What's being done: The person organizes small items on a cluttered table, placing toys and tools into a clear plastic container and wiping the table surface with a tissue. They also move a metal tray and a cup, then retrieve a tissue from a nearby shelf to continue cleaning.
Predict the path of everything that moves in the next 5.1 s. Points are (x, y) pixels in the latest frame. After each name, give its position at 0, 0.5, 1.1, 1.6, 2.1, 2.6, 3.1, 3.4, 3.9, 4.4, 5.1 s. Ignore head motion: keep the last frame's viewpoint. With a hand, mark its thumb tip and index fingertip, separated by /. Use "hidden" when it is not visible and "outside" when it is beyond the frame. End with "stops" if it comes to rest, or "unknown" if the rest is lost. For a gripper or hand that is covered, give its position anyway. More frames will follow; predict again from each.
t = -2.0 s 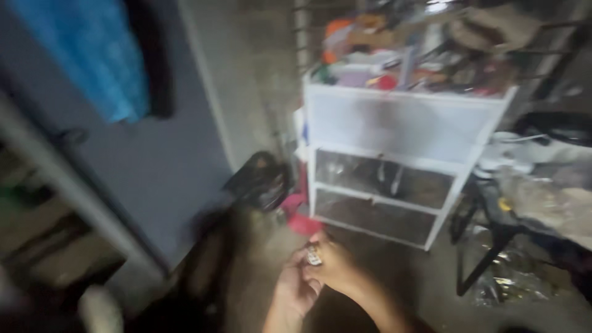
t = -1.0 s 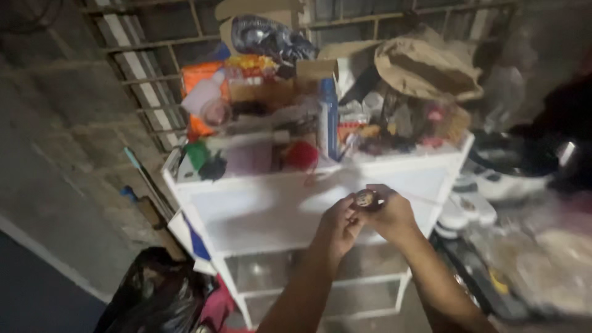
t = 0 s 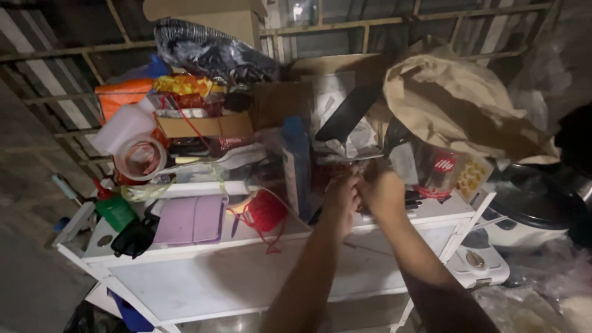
left hand: (353, 176)/(353, 177) (355, 172)/(362, 174) (347, 178)/(349, 181) (378, 303)/(345, 258) outside unknown
right hand: (357, 176)/(369, 167) (362, 178)/(363, 177) (355, 178)/(359, 178) (375, 301)/(412, 252) outside unknown

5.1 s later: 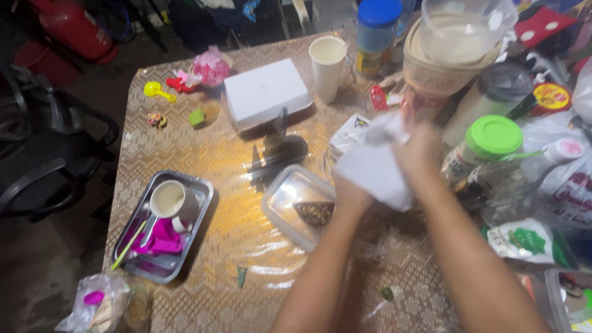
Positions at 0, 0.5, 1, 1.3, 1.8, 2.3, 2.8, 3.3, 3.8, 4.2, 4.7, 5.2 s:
white tissue: (375, 165) (457, 120) (444, 221) (416, 255) (413, 239) (365, 261) (335, 274) (329, 273) stops
white tissue pack with black cat print: (352, 137) (352, 137) (352, 137) (352, 137) (352, 137) (352, 137) (352, 137) (352, 137) (361, 142) (350, 133) (328, 117) (333, 127)
clear plastic container with dark food piece: (301, 207) (301, 207) (301, 207) (301, 207) (286, 198) (284, 198) (290, 194) (288, 193) (293, 192) stops
small green lime: (387, 293) (387, 293) hidden hidden hidden (264, 209) (267, 208) (267, 206) (272, 205) stops
left hand: (383, 176)/(370, 166) (358, 238)/(360, 228) (370, 251)/(369, 241) (369, 283)/(374, 276) (267, 195)/(267, 181) (270, 218)/(250, 186) (275, 214)/(254, 205) (274, 215)/(256, 200) (283, 210)/(278, 202) (283, 215)/(277, 209) (278, 217)/(269, 209) (279, 212)/(269, 204)
right hand: (393, 140)/(407, 134) (450, 167)/(475, 170) (442, 287)/(444, 262) (408, 314)/(416, 277) (382, 233)/(390, 208) (316, 271)/(309, 254) (285, 281)/(285, 271) (289, 291)/(281, 263) (364, 176)/(399, 167) (365, 186)/(387, 173) (328, 165)/(327, 174) (312, 173)/(313, 175)

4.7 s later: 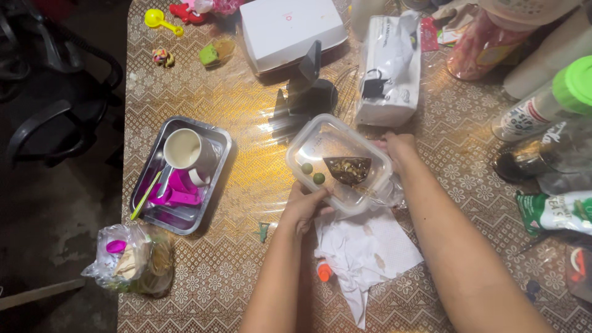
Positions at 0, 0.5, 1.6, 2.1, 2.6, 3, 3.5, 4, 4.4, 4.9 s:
white tissue: (365, 254) (365, 254) (365, 254) (365, 254) (386, 228) (393, 203) (366, 176) (360, 220) (310, 276) (432, 254)
white tissue pack with black cat print: (389, 71) (393, 85) stops
clear plastic container with dark food piece: (339, 165) (339, 161) (455, 139) (462, 141) stops
small green lime: (307, 168) (308, 165) (438, 101) (450, 98) (450, 98) (450, 98) (450, 98) (450, 98) (450, 98) hidden
small green lime: (318, 178) (320, 176) (437, 121) (442, 122) stops
marker with orange cap: (324, 272) (324, 272) (324, 272) (324, 272) (324, 272) (309, 273) (243, 215) (252, 213) stops
small green toy soldier: (263, 231) (263, 231) (263, 231) (263, 231) (263, 231) (263, 231) (263, 231) (263, 231) (257, 242) (250, 255)
left hand: (330, 190)/(316, 178) (332, 185)/(317, 173) (440, 150)/(437, 139) (401, 140)/(395, 129) (298, 207)/(296, 185) (315, 281)/(311, 263) (251, 220)/(229, 200) (255, 225)/(234, 197) (247, 257)/(244, 242) (248, 269)/(243, 253)
right hand: (385, 132)/(381, 141) (372, 141)/(369, 143) (513, 153)/(502, 152) (489, 216)/(498, 214) (384, 223)/(377, 209) (381, 200)/(387, 179) (334, 168)/(338, 149) (304, 220)/(304, 200) (278, 285)/(265, 264) (400, 245)/(397, 225)

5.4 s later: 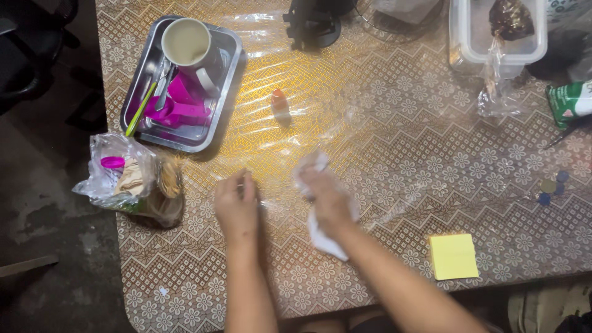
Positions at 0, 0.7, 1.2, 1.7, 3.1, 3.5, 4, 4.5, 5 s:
white tissue: (322, 205) (382, 192) (330, 198) (352, 256) outside (394, 218) (483, 260) (441, 125) (452, 279)
small green toy soldier: (240, 188) (243, 196) (225, 211) (201, 231) (157, 310) (361, 243) hidden hidden hidden
yellow sticky note pad: (453, 256) (453, 256) (453, 256) (453, 256) (453, 256) (453, 256) (431, 258) (393, 240) (399, 150)
left hand: (250, 179)/(244, 172) (252, 194)/(246, 187) (222, 214)/(215, 207) (193, 237)/(186, 231) (139, 330)/(131, 325) (376, 273)/(368, 256) (441, 296)/(428, 248) (418, 270)/(383, 234) (424, 182)/(390, 147)
right hand: (316, 187)/(303, 176) (386, 171)/(388, 157) (326, 168)/(328, 151) (355, 219)/(347, 203) (210, 308)/(198, 301) (385, 180)/(372, 170) (465, 230)/(458, 206) (431, 105)/(424, 92) (430, 253)/(420, 240)

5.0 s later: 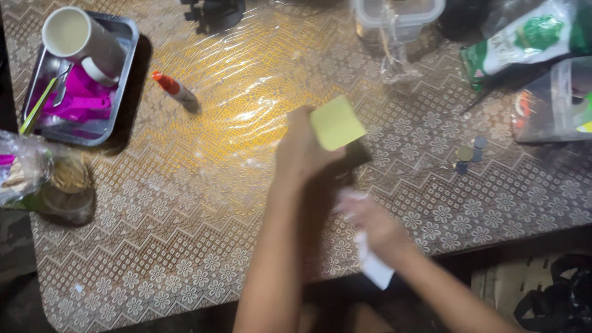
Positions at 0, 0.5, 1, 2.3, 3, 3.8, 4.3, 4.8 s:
white tissue: (368, 242) (450, 214) (492, 208) (424, 235) (404, 193) (500, 232) (530, 205) (531, 201)
yellow sticky note pad: (337, 123) (404, 104) (379, 113) stops
bunch of coins: (470, 154) (470, 154) (470, 154) (470, 154) (470, 154) (487, 149) hidden hidden
left hand: (343, 146)/(311, 111) (417, 127)/(400, 89) (458, 158)/(456, 158) (408, 124)/(408, 98) (498, 186)/(491, 158) (501, 150)/(494, 142) (512, 145)/(507, 149) (521, 182)/(515, 176)
right hand: (361, 223)/(350, 210) (467, 203)/(494, 182) (516, 205)/(545, 192) (437, 210)/(416, 189) (401, 215)/(397, 195) (514, 210)/(507, 199) (560, 187)/(552, 168) (553, 195)/(551, 170)

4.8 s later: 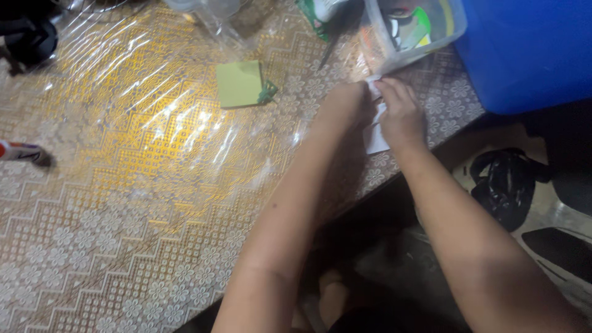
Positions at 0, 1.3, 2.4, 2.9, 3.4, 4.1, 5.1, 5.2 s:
white tissue: (377, 120) (253, 195) (64, 289) outside (20, 245) (80, 253) (52, 180) (73, 223)
marker with orange cap: (18, 152) (18, 152) (18, 152) (18, 152) (18, 152) (18, 152) outside outside
left hand: (367, 106)/(364, 102) (116, 242)/(114, 219) outside outside outside outside outside outside
right hand: (391, 108)/(380, 87) (256, 179)/(243, 166) (60, 274)/(49, 258) outside outside/(0, 215) (78, 243)/(74, 235) (42, 162)/(31, 153) (59, 193)/(63, 186)

